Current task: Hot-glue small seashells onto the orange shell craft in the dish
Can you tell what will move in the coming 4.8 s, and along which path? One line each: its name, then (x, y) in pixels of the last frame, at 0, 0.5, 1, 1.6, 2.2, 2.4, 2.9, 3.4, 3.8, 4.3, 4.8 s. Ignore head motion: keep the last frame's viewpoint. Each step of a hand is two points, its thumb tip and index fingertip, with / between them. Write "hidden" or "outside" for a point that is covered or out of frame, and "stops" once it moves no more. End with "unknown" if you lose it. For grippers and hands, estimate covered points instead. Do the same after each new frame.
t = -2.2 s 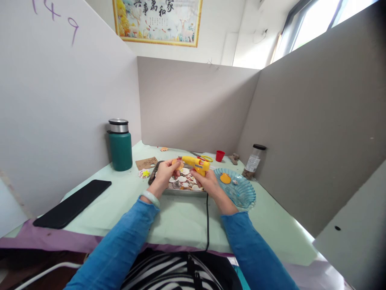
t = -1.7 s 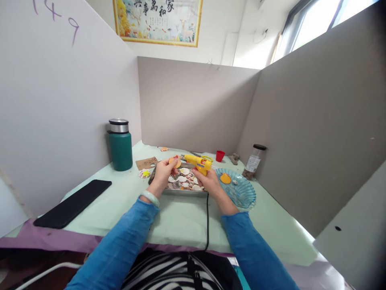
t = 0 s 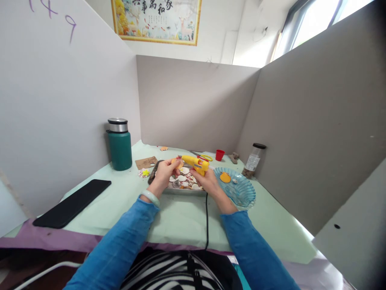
left hand: (183, 161)/(181, 166) (183, 161)/(181, 166) (182, 161)/(181, 165) (179, 158)/(179, 163) (178, 158)/(178, 161) (179, 159)/(178, 162) (182, 161)/(181, 166) (182, 159)/(181, 158) (179, 158)/(179, 156) stops

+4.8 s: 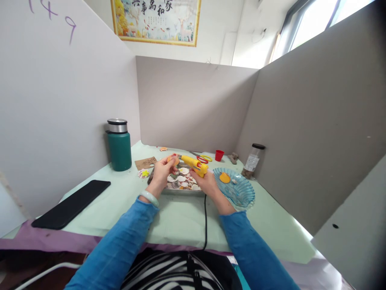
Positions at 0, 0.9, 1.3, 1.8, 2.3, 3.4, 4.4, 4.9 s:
yellow hot glue gun: (197, 164) (196, 165) (196, 164) (183, 181) stops
orange scallop shell craft: (171, 160) (178, 164) (169, 160) (177, 163) (183, 167) (182, 170) stops
left hand: (177, 158)/(177, 159) (182, 161)/(181, 165) (173, 158)/(172, 159) (181, 162)/(182, 163) (188, 167)/(187, 167) (184, 159)/(186, 163) stops
right hand: (190, 171)/(191, 174) (190, 171)/(190, 173) (191, 171)/(192, 173) (185, 178)/(190, 177) (192, 163)/(191, 167) (191, 166)/(190, 172) stops

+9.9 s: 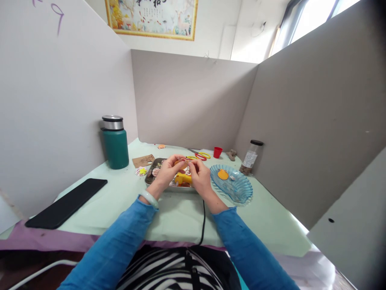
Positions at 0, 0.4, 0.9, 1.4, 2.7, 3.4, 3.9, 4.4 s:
orange scallop shell craft: (182, 162) (182, 161) (182, 161) (182, 162) (182, 163) (180, 165) (180, 166) (180, 169)

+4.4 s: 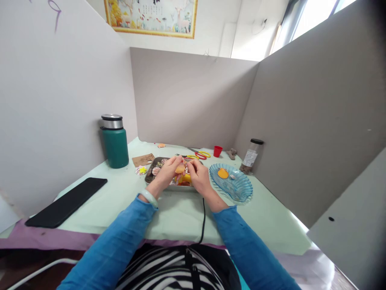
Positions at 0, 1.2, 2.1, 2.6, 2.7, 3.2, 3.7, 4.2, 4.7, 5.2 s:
yellow hot glue gun: (185, 179) (185, 179) (181, 177) (185, 177) (185, 175) (200, 153) (188, 161) (185, 164) (182, 168) (180, 171)
orange scallop shell craft: (180, 168) (176, 163) (165, 157) (164, 156) (164, 156) (164, 155) (165, 156) stops
left hand: (185, 156)/(183, 164) (187, 161)/(182, 164) (177, 154)/(173, 157) (175, 155)/(171, 156) (175, 155)/(171, 154) (175, 154)/(171, 152) (177, 156)/(172, 155) (175, 157)/(172, 156) (171, 158)/(171, 156) (171, 159)/(171, 158)
right hand: (188, 163)/(188, 170) (188, 164)/(187, 171) (181, 172)/(184, 170) (188, 181)/(191, 174) (190, 179)/(192, 175) (195, 161)/(193, 161) (184, 171)/(184, 167) (183, 172)/(183, 168) (187, 178)/(183, 168) (188, 179)/(182, 169)

